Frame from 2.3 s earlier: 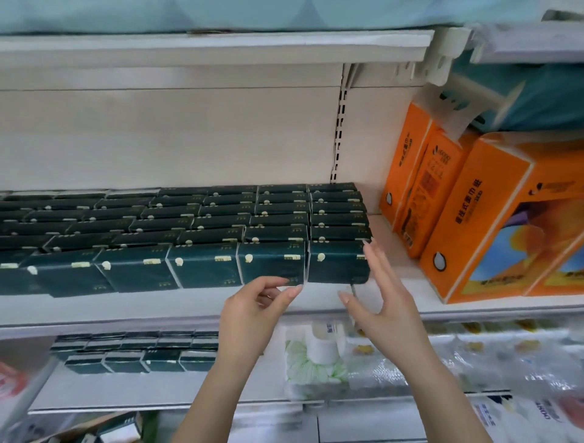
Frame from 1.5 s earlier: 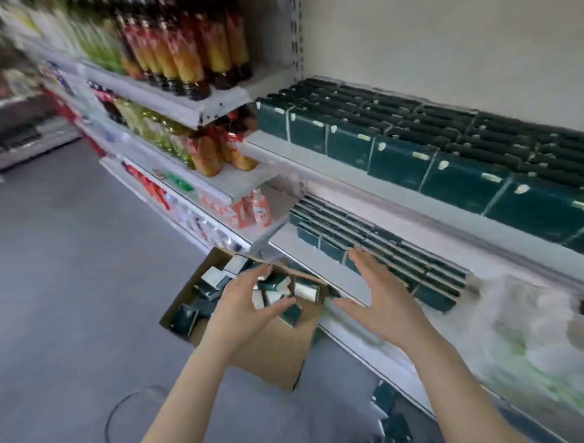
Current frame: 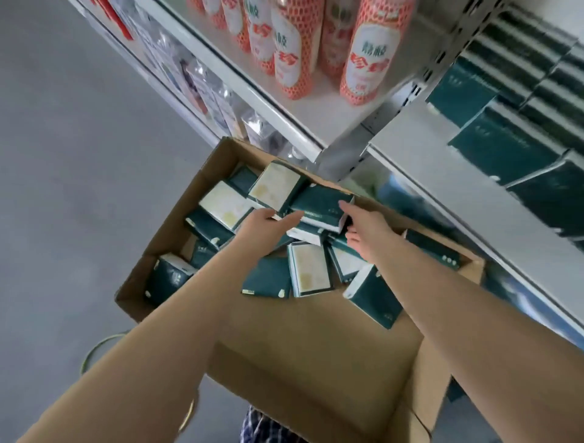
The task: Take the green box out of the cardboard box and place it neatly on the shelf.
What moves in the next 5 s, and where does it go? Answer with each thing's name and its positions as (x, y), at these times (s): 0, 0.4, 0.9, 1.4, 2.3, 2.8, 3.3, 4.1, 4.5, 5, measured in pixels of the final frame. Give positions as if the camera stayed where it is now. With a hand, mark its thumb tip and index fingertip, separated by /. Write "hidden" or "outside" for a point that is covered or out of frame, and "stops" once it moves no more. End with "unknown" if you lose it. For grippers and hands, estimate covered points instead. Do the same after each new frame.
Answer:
dark green tissue pack: (321, 206) (323, 215) (301, 168) outside hidden hidden hidden hidden hidden hidden
left hand: (302, 210)/(280, 216) (270, 229)/(258, 235) (233, 123)/(242, 151) unknown
right hand: (335, 209)/(337, 223) (329, 216)/(342, 219) (335, 141)/(340, 130) unknown

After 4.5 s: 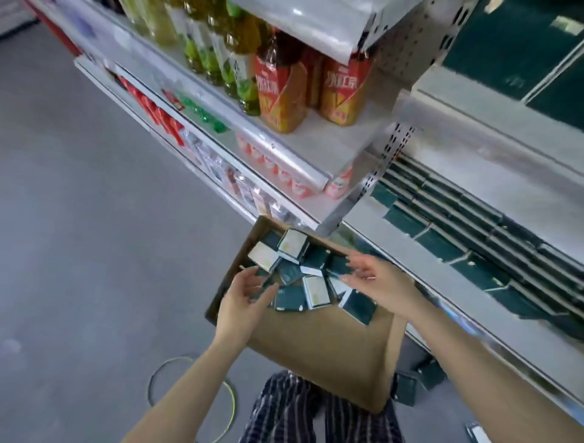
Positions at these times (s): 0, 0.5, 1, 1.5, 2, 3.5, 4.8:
dark green tissue pack: (359, 306) (359, 306) (359, 306) (363, 307) (385, 302) outside outside
left hand: (277, 283)/(260, 268) (343, 301)/(325, 293) (350, 297)/(339, 288) (355, 294)/(348, 294) (370, 298)/(356, 297) outside outside
right hand: (339, 276)/(343, 257) (376, 313)/(378, 319) (366, 305)/(368, 314) (365, 311)/(367, 319) (398, 304)/(399, 299) outside outside

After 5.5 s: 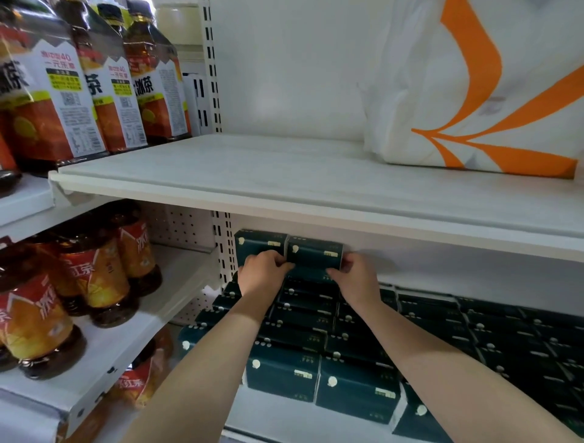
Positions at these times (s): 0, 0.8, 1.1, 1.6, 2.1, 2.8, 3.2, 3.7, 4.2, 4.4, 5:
left hand: (292, 260)/(284, 260) outside outside outside outside outside outside outside outside outside outside
right hand: (325, 270)/(333, 264) outside/(212, 422) outside outside outside outside outside outside outside outside outside

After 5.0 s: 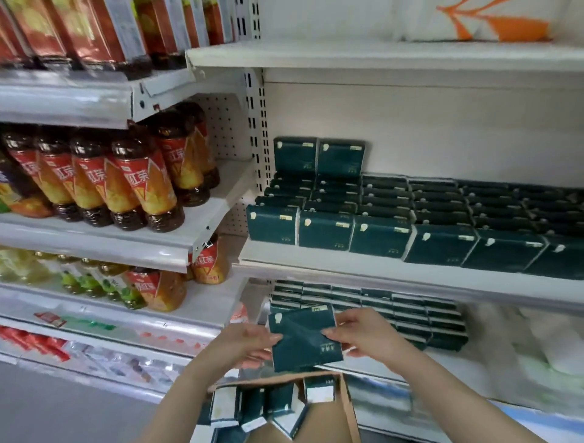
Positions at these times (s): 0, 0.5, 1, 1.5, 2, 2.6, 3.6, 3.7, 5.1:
dark green tissue pack: (305, 337) (359, 240) (400, 181) (386, 165) (383, 165) (379, 163) (379, 163) hidden hidden
left hand: (283, 334)/(278, 341) (336, 229)/(333, 233) (382, 176)/(383, 174) (370, 158)/(369, 161) (367, 162)/(362, 168) (369, 164)/(359, 171) (180, 395)/(148, 353) (178, 426)/(146, 383) outside
right hand: (321, 327)/(324, 329) (383, 237)/(380, 235) (421, 180)/(417, 176) (409, 165)/(410, 165) (404, 166)/(406, 168) (417, 165)/(424, 159) (252, 381)/(233, 337) (245, 409)/(229, 364) outside

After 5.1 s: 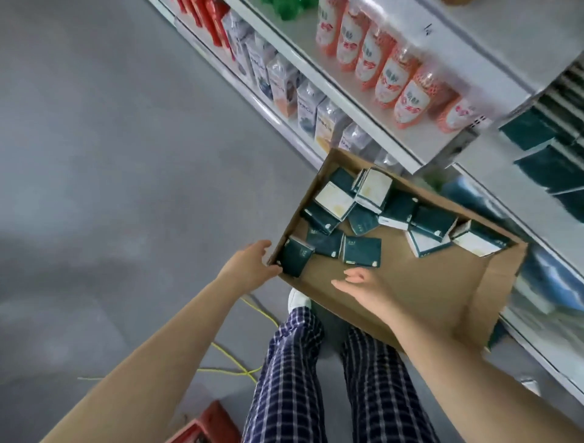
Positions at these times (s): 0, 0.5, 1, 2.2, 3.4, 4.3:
dark green tissue pack: (295, 257) (295, 257) (292, 256) (307, 255) (406, 310) outside
left hand: (281, 265)/(269, 241) (280, 261)/(273, 251) (279, 261)/(271, 248) (293, 252)/(293, 261) (376, 296)/(335, 265) outside
right hand: (329, 282)/(342, 272) (303, 262)/(319, 263) (290, 259)/(298, 262) (309, 268)/(309, 267) (443, 331)/(438, 315) outside

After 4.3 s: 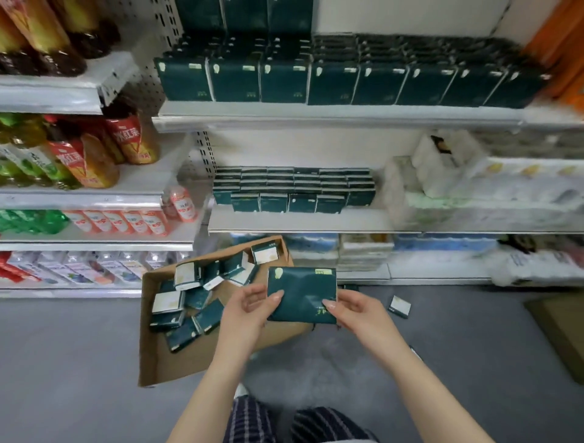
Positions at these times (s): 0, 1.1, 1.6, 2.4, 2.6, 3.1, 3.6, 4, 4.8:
dark green tissue pack: (302, 294) (339, 132) (348, 3) (343, 11) (338, 14) (342, 7) stops
left hand: (280, 292)/(268, 285) (316, 136)/(305, 126) (328, 8)/outside (321, 13)/(315, 19) (317, 13)/(310, 23) (319, 12)/(308, 26) (314, 13)/outside (289, 54)/(272, 16) (281, 139)/(259, 101)
right hand: (324, 301)/(323, 291) (357, 143)/(357, 125) (364, 14)/(361, 2) (354, 22)/(352, 20) (349, 21)/(350, 19) (355, 23)/(358, 20) (330, 29)/(337, 10) (298, 83)/(303, 42) (316, 160)/(312, 113)

